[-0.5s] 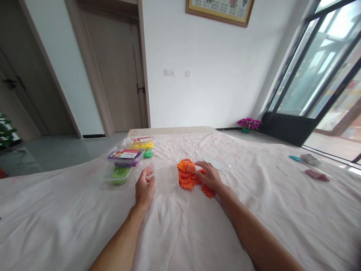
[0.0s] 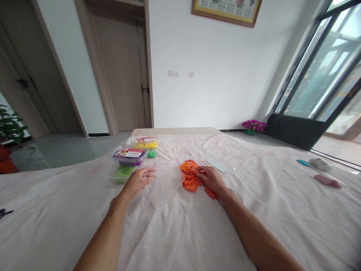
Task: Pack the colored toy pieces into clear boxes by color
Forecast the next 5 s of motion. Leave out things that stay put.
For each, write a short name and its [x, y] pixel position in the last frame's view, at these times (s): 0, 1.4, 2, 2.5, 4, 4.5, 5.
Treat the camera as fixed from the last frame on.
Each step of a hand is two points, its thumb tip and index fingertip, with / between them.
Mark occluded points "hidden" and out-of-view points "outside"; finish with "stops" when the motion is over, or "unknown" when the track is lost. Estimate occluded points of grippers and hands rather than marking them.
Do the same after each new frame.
clear plastic box: [165, 184] [169, 191] [165, 192] stops
orange square frame piece: hidden [201, 170] [170, 185] [159, 195] [158, 192] [158, 192] hidden
orange window grid piece: hidden hidden hidden hidden [189, 165] [161, 186] [159, 189]
right hand: [198, 174]/[197, 168] [204, 166]/[200, 164] [174, 178]/[168, 178] [166, 194]/[164, 192] [189, 170]/[189, 163] [163, 194]/[156, 184] [159, 199]/[155, 191]

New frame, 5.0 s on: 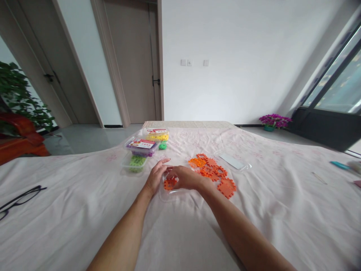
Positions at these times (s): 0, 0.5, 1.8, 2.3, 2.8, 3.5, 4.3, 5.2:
solid orange square piece: hidden hidden hidden hidden [196, 162] [198, 162] [180, 175] [176, 173]
right hand: [171, 190]/[167, 183] [199, 162]/[195, 159] [186, 172]/[180, 171] [190, 166]/[184, 166] [205, 188]/[200, 174] [206, 157]/[201, 156] [182, 169]/[174, 170] [182, 170]/[174, 166]

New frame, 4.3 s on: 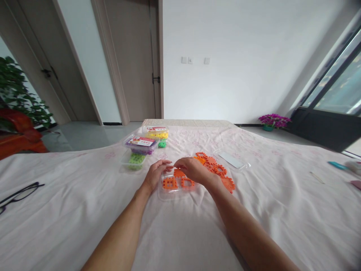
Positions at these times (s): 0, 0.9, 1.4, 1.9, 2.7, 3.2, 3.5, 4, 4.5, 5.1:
solid orange square piece: [179, 173] [175, 171] [174, 168] [174, 168] [174, 168] hidden hidden hidden hidden hidden
light orange square piece: hidden hidden [196, 160] [193, 161] [177, 170] [174, 170] stops
right hand: [182, 167]/[174, 168] [181, 168]/[173, 164] [206, 157]/[201, 153] [198, 165]/[195, 166] [183, 166]/[178, 166] [183, 167]/[178, 166] [182, 168]/[177, 168] [204, 155]/[199, 152] [203, 164]/[201, 163] [202, 164]/[202, 163]

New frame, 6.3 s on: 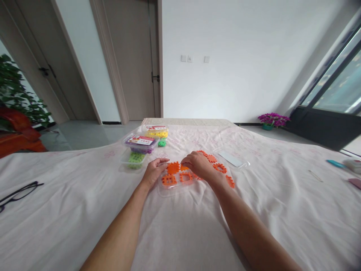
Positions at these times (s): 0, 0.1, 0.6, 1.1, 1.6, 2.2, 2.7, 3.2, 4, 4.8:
orange window grid piece: hidden hidden hidden hidden hidden [199, 169] [199, 163] [190, 164] [186, 175] [186, 175]
right hand: [183, 164]/[182, 166] [183, 165]/[182, 166] [187, 162]/[184, 163] [188, 161]/[185, 163] [204, 153]/[200, 154] [203, 180]/[196, 172] [202, 166]/[197, 166] [193, 160]/[189, 159] [194, 160]/[188, 161] [201, 160]/[200, 165]

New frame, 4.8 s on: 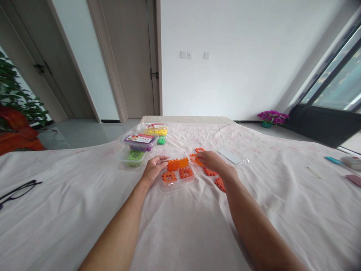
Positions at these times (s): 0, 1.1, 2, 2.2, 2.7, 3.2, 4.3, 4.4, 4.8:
orange toothed square piece: [200, 161] [181, 177] [186, 172] stops
orange window grid piece: hidden hidden [206, 161] [205, 160] [188, 157] [169, 170] [169, 177] stops
right hand: [201, 158]/[200, 162] [177, 178]/[180, 184] [206, 164]/[206, 160] [205, 167]/[206, 161] [186, 163]/[188, 150] [167, 175]/[171, 166] [198, 156]/[196, 153] [204, 158]/[201, 154] [212, 174]/[206, 166]

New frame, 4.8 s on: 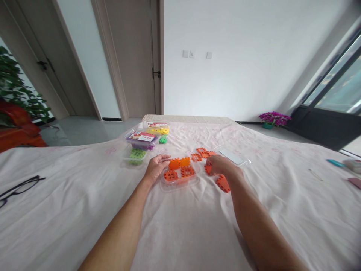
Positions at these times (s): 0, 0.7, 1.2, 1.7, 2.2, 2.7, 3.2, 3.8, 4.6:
orange toothed square piece: [209, 169] [195, 157] [188, 170] [189, 171] [189, 171] [189, 171] [189, 171] hidden hidden
orange toothed frame piece: hidden hidden [221, 161] [221, 161] [221, 159] [206, 166] [205, 156] [189, 169] [188, 171]
right hand: [214, 174]/[207, 166] [198, 162]/[192, 153] [194, 168]/[186, 165] [220, 159]/[218, 153] [221, 160]/[218, 156] [207, 172]/[202, 166] [206, 164]/[202, 155] [197, 170]/[187, 162] [220, 170]/[216, 161]

